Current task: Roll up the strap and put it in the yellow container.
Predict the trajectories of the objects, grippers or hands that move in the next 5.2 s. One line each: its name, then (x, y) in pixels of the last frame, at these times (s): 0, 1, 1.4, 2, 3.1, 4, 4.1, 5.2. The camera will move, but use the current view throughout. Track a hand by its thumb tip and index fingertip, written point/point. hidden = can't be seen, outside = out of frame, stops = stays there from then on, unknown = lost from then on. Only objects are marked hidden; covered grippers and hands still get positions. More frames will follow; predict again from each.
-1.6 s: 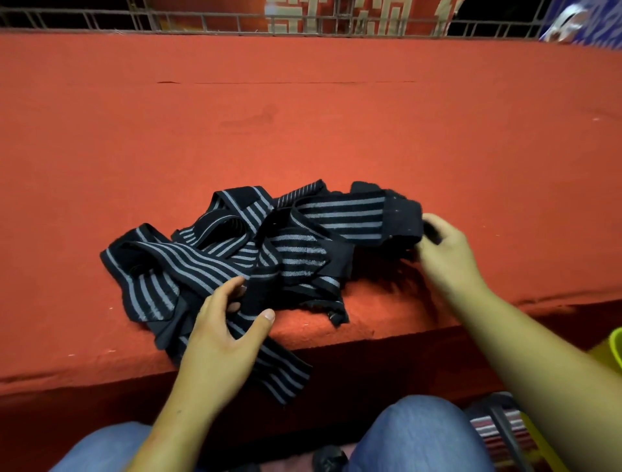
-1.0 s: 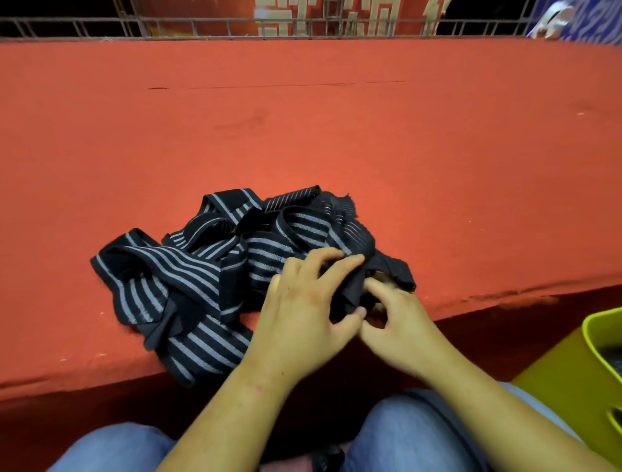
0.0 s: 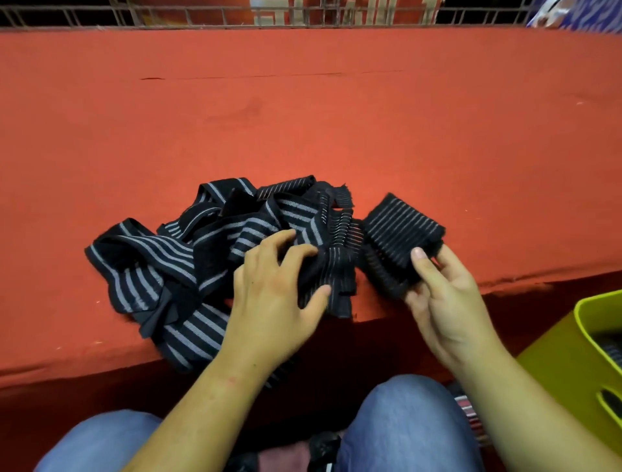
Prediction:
black strap with thin white stripes: (397, 238) (268, 291) (266, 301) (317, 314) (379, 278) (423, 259) (411, 278) (387, 317)
left hand: (327, 291)/(316, 251) (190, 262)/(216, 248) (190, 263)/(226, 262) (322, 318)/(304, 299) (350, 325)/(344, 268) (347, 248)/(348, 283) (340, 255)/(343, 282) (344, 284)/(335, 300)
right hand: (413, 251)/(403, 233) (357, 317)/(344, 300) (353, 306)/(343, 293) (358, 315)/(332, 290) (438, 253)/(407, 248) unknown

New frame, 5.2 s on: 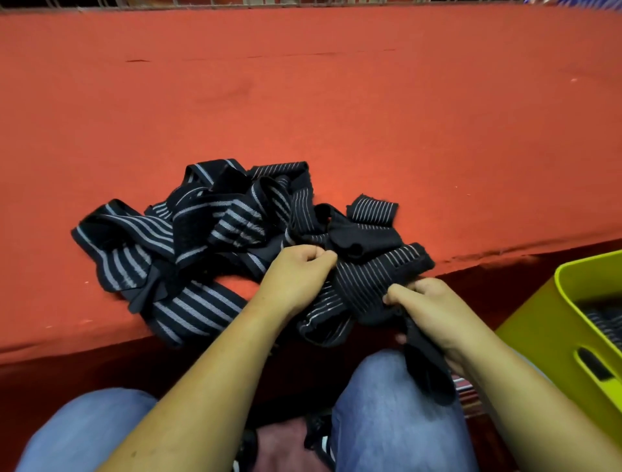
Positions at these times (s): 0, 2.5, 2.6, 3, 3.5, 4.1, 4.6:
black strap with thin white stripes: (374, 287) hidden (149, 353) (161, 407) (230, 384) (241, 396) (243, 401)
black strap with thin white stripes: (345, 222) (338, 210) (342, 210) (354, 229) stops
right hand: (376, 297)/(386, 308) (313, 216)/(318, 225) (322, 225)/(329, 236) (271, 308)/(272, 326) (288, 362)/(293, 344) (272, 364)/(250, 385) (267, 378)/(243, 377)

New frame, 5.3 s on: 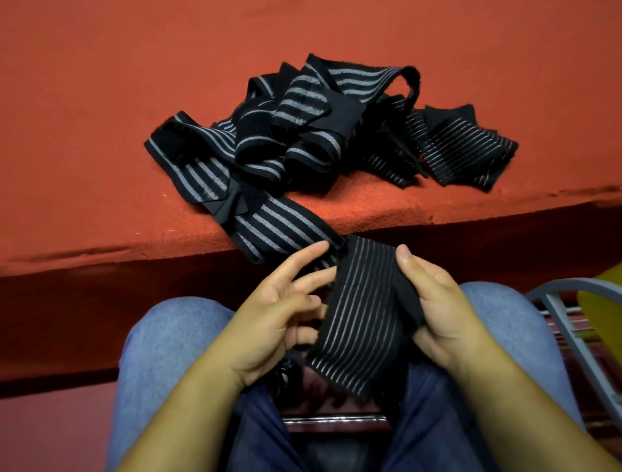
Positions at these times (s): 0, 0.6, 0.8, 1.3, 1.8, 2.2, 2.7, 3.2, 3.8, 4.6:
black strap with thin white stripes: (362, 316) (346, 332) (352, 327) (350, 322) (335, 313) (322, 280) (316, 291) (303, 293) (337, 292) (339, 289)
left hand: (324, 302)/(333, 248) (334, 286)/(337, 268) (328, 290)/(336, 270) (327, 283)/(342, 276) (307, 266)/(316, 287) (268, 259)/(279, 239) (251, 248)/(252, 234) (236, 253)/(277, 239) (324, 292)/(321, 274) (320, 276)/(323, 268)
right hand: (398, 249)/(366, 257) (363, 282)/(339, 297) (381, 267)/(357, 287) (372, 269)/(342, 275) (349, 285)/(334, 314) (362, 271)/(341, 305) (394, 245)/(398, 269) (378, 265)/(376, 235) (376, 263)/(349, 261) (365, 271)/(339, 265)

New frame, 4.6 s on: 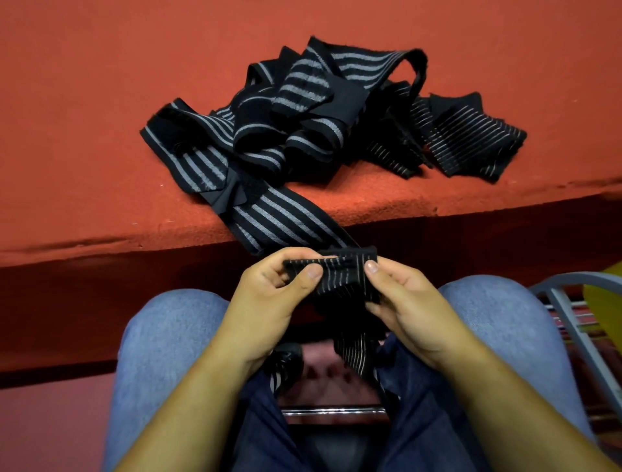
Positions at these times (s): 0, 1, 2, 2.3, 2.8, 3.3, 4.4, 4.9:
left hand: (321, 269)/(324, 260) (324, 270)/(326, 266) (320, 266)/(329, 264) (323, 269)/(328, 267) (322, 266)/(325, 264) (324, 268)/(327, 252) (331, 274)/(337, 269) (341, 286)/(341, 259)
right hand: (367, 264)/(341, 258) (356, 278)/(334, 268) (361, 270)/(336, 264) (363, 268)/(339, 268) (355, 275)/(336, 268) (355, 280)/(345, 268) (361, 273)/(359, 267) (367, 269)/(357, 261)

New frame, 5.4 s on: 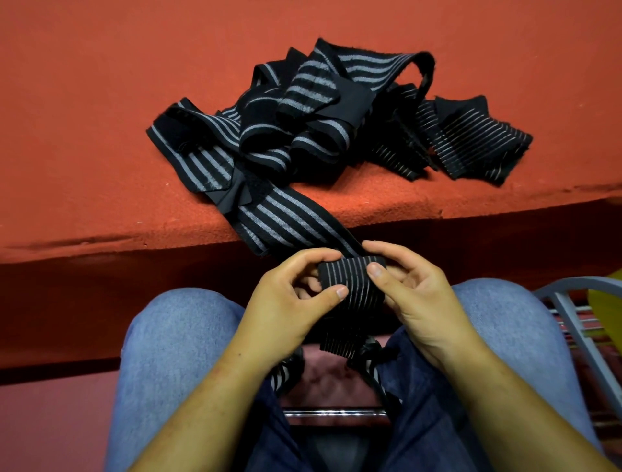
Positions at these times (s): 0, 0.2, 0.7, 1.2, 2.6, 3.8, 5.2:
black strap with thin white stripes: (352, 284) (351, 280) (351, 285) (348, 287) (350, 285) (354, 283) (367, 288)
left hand: (345, 289)/(342, 256) (338, 280)/(338, 260) (336, 278)/(341, 269) (332, 276)/(348, 269) (336, 273)/(344, 263) (340, 283)/(340, 255) (359, 319)/(354, 296)
right hand: (371, 267)/(363, 243) (364, 276)/(358, 244) (364, 276)/(356, 268) (354, 276)/(351, 277) (353, 278)/(353, 267) (351, 279)/(351, 253) (382, 256)/(374, 254)

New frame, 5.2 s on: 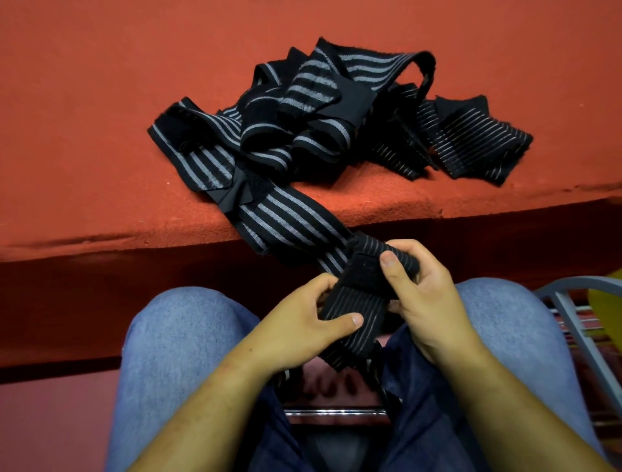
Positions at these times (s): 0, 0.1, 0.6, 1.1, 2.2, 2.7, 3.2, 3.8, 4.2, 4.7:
left hand: (359, 318)/(355, 295) (362, 323)/(358, 294) (364, 318)/(353, 276) (367, 316)/(350, 306) (330, 269)/(340, 275) (341, 281)/(351, 267) (354, 299)/(355, 257) (354, 297)/(351, 252) (341, 278)/(347, 261) (348, 287)/(350, 266)
right hand: (382, 255)/(375, 254) (380, 251)/(374, 254) (386, 254)/(374, 252) (384, 259)/(371, 258) (404, 238)/(377, 243) (362, 267)/(362, 272) (364, 266)/(369, 278) (364, 267)/(364, 252) (351, 279)/(356, 261) (363, 270)/(373, 286)

